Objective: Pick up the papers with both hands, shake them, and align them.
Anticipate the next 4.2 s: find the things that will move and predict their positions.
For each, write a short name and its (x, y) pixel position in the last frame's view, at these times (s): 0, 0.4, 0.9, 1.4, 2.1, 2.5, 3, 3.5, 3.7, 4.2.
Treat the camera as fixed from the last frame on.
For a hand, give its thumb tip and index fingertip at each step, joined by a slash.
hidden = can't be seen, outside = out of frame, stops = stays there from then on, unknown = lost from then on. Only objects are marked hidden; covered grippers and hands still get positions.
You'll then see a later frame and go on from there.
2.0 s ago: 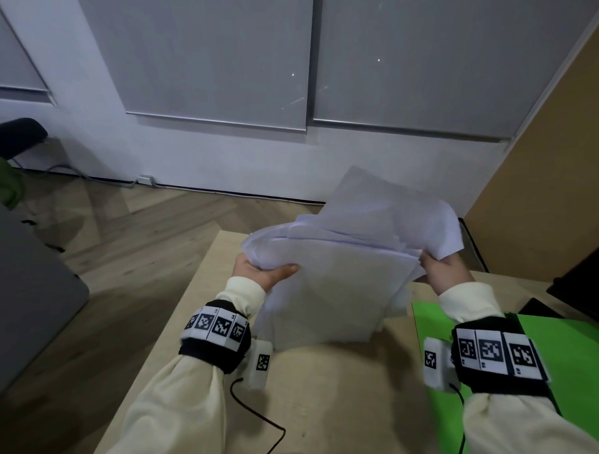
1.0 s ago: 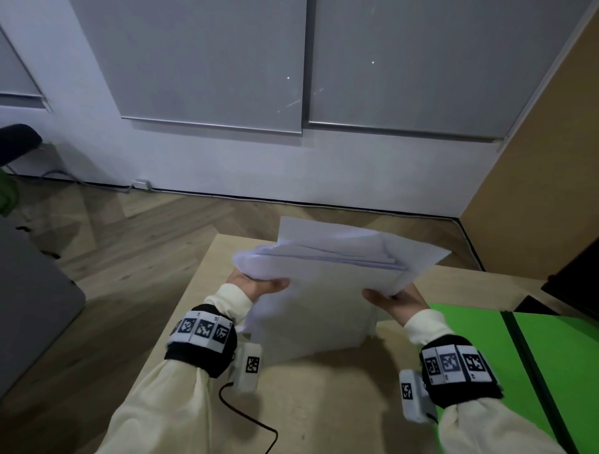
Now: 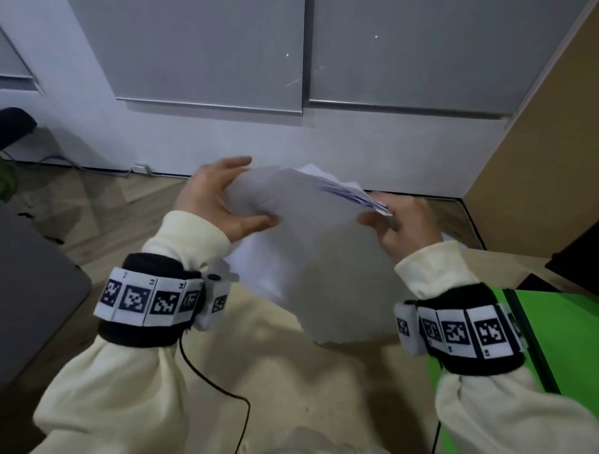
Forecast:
stack of white papers: (314, 253) (331, 278) (308, 301) (295, 326) (294, 337) (294, 330) (293, 332) (317, 261) (333, 302) (324, 273)
left hand: (281, 223)/(268, 184) (289, 256)/(274, 246) (260, 284)/(236, 274) (228, 331)/(202, 333) (225, 341)/(198, 336) (231, 336)/(212, 325) (219, 330)/(211, 316) (253, 278)/(235, 265) (247, 304)/(255, 294) (262, 292)/(254, 279)
right hand: (360, 212)/(362, 217) (358, 232)/(353, 234) (342, 236)/(330, 224) (389, 349)/(401, 339) (385, 346)/(381, 341) (371, 320)/(380, 323) (363, 344)/(370, 345) (387, 289)/(396, 277) (383, 302)/(404, 301) (384, 296)/(395, 287)

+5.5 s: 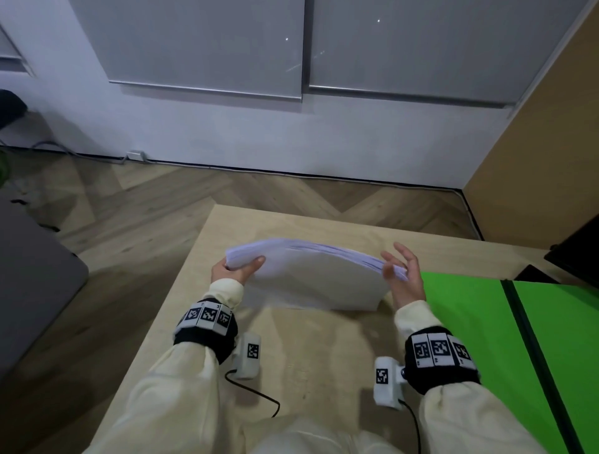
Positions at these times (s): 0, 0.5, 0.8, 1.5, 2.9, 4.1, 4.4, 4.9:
stack of white papers: (314, 276) (325, 245) (323, 274) (317, 268) (344, 268) (339, 268) (336, 269) (337, 275)
left hand: (262, 258)/(246, 257) (263, 244)/(251, 245) (263, 239)/(243, 245) (260, 239)/(247, 241) (322, 244)/(307, 232) (287, 203)/(282, 235) (297, 204)/(294, 226) (297, 223)/(304, 217)
right hand: (383, 258)/(393, 245) (389, 252)/(394, 247) (391, 257)/(390, 268) (366, 277)/(380, 272) (383, 241)/(390, 227) (396, 219)/(400, 249) (386, 220)/(390, 246) (375, 233)/(372, 235)

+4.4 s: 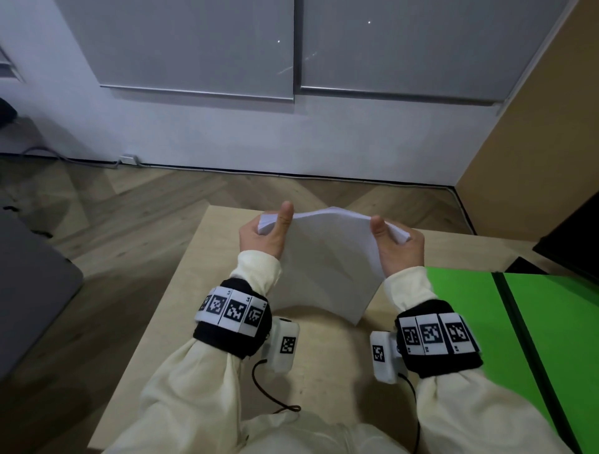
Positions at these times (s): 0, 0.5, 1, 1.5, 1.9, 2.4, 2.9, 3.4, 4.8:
stack of white papers: (328, 262) (328, 268) (325, 259) (346, 238) (326, 232) (319, 272) (319, 276) (321, 233) (327, 265)
left hand: (288, 200)/(285, 222) (287, 217)/(295, 212) (325, 202)/(332, 202) (231, 244)/(228, 237) (251, 227)/(247, 217) (265, 273)/(264, 266) (288, 251)/(288, 246) (249, 198)/(238, 194) (297, 238)/(299, 234)
right hand: (375, 213)/(379, 238) (364, 226)/(362, 228) (343, 221)/(339, 214) (437, 200)/(439, 196) (388, 223)/(397, 220) (374, 270)/(376, 258) (355, 263)/(358, 262) (376, 241)/(372, 237) (359, 233)/(355, 242)

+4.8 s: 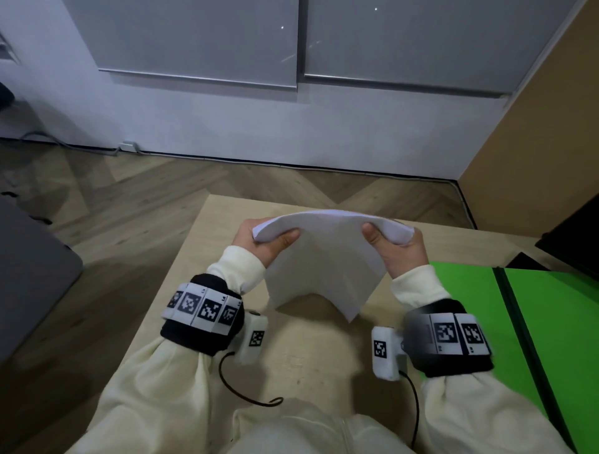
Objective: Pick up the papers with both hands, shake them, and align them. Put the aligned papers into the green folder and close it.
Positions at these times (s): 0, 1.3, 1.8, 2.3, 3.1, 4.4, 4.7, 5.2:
stack of white papers: (328, 257) (430, 321) (512, 351) (498, 351) (460, 337) (406, 317) (438, 318) hidden
green folder with black spine: (526, 344) (526, 344) (526, 344) (534, 355) (408, 322) (379, 307) (391, 312) (408, 317)
left hand: (298, 229)/(300, 225) (364, 291)/(371, 296) (418, 330)/(404, 329) (408, 338)/(420, 333) (324, 272)/(320, 263) (335, 271)/(337, 241) (377, 287)/(382, 268) (356, 331)/(351, 318)
right hand: (362, 225)/(357, 234) (471, 324)/(481, 326) (565, 352)/(575, 348) (553, 366)/(549, 357) (507, 340)/(527, 339) (443, 312)/(456, 302) (466, 258)/(453, 262) (487, 349)/(489, 352)

